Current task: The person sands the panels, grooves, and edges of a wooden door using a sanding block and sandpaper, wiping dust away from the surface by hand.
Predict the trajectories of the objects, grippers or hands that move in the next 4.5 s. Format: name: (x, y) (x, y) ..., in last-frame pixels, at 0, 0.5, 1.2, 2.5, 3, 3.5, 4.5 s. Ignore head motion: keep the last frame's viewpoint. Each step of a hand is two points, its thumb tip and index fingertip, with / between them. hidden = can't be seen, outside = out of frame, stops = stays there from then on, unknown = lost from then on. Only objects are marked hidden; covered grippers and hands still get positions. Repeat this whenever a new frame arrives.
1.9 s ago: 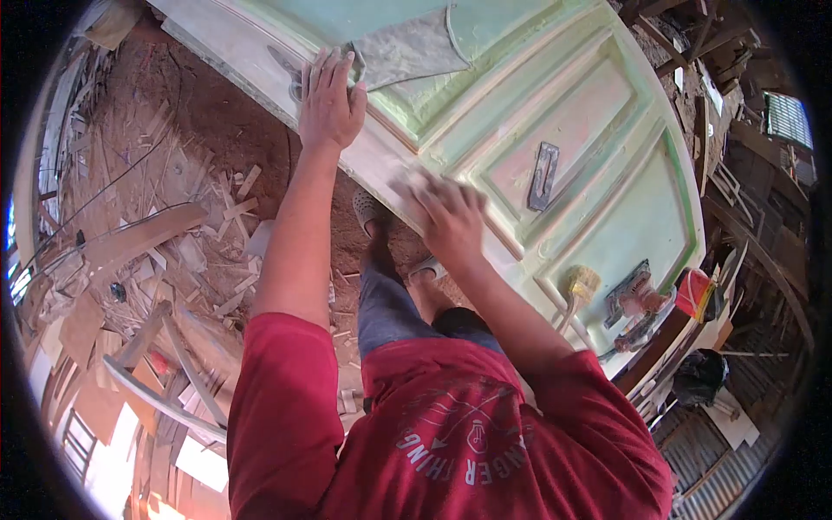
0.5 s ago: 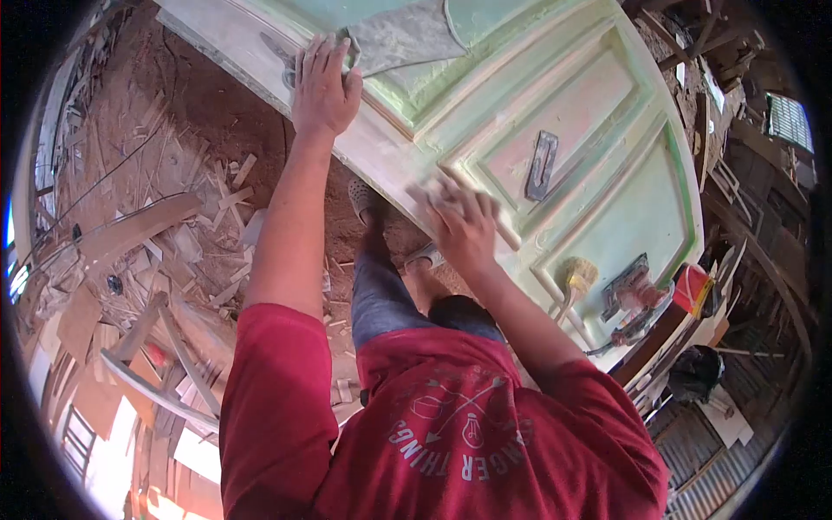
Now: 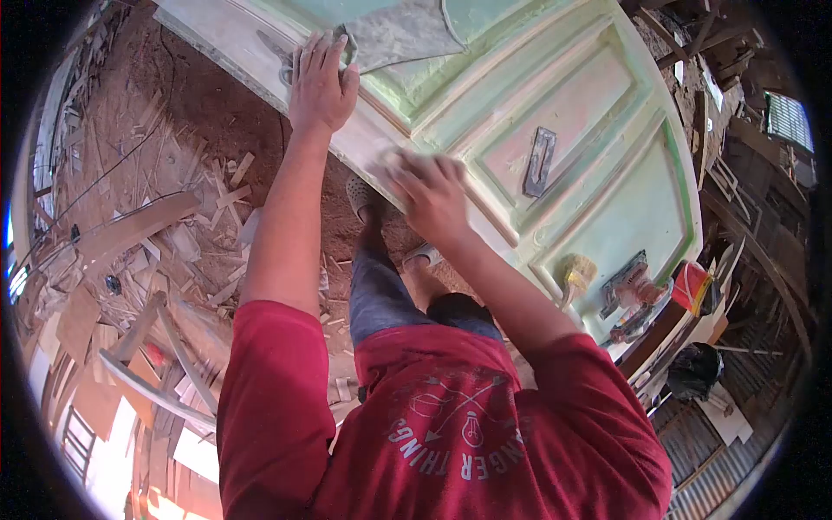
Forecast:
folded sandpaper piece: (389, 164) (370, 145) (410, 188) (439, 235) (430, 224) (418, 203) (377, 142)
right hand: (409, 191)/(399, 172) (386, 175)/(374, 156) (427, 214)/(412, 193) (446, 251)/(437, 239) (440, 244)/(433, 234) (427, 226)/(418, 213) (389, 172)/(379, 156)

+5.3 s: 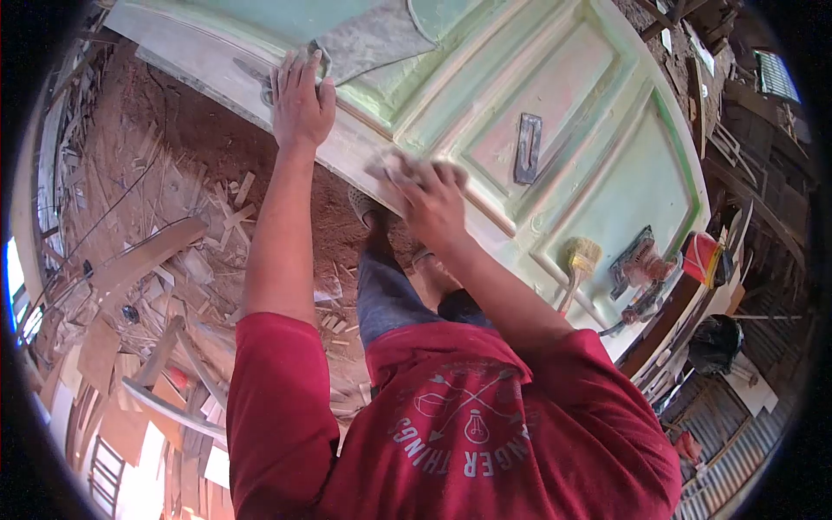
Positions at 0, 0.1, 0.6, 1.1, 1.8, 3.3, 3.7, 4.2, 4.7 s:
folded sandpaper piece: (386, 165) (417, 186) (410, 184) (410, 174) (482, 234) (411, 179) (431, 191) (407, 177) (399, 165)
right hand: (404, 199)/(394, 176) (425, 215)/(416, 193) (426, 212)/(418, 197) (420, 207)/(415, 190) (487, 257)/(486, 242) (427, 206)/(416, 183) (443, 221)/(437, 201) (425, 205)/(413, 182) (414, 202)/(405, 171)

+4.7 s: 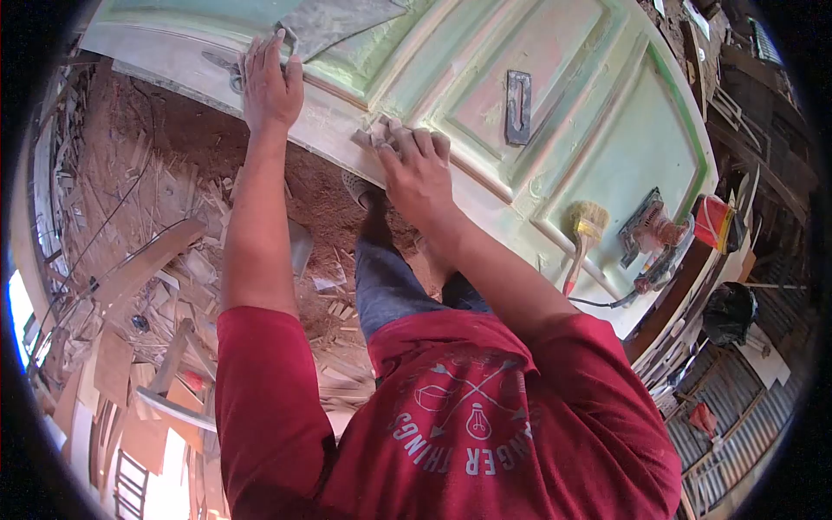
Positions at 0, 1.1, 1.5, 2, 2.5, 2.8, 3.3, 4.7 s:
folded sandpaper piece: (376, 134) (408, 157) (431, 169) (330, 113) (341, 119) (311, 103) (251, 77) (567, 247)
left hand: (296, 56)/(282, 29) (295, 56)/(282, 28) (296, 56)/(282, 30) (295, 54)/(282, 28) (280, 59)/(268, 33) (266, 65)/(254, 34) (197, 45)/(188, 21) (475, 278)/(498, 234)
right hand: (396, 172)/(382, 140) (427, 191)/(414, 170) (440, 199)/(431, 182) (353, 143)/(342, 124) (363, 148)/(348, 130) (328, 134)/(313, 113) (268, 103)/(256, 86) (565, 250)/(583, 242)

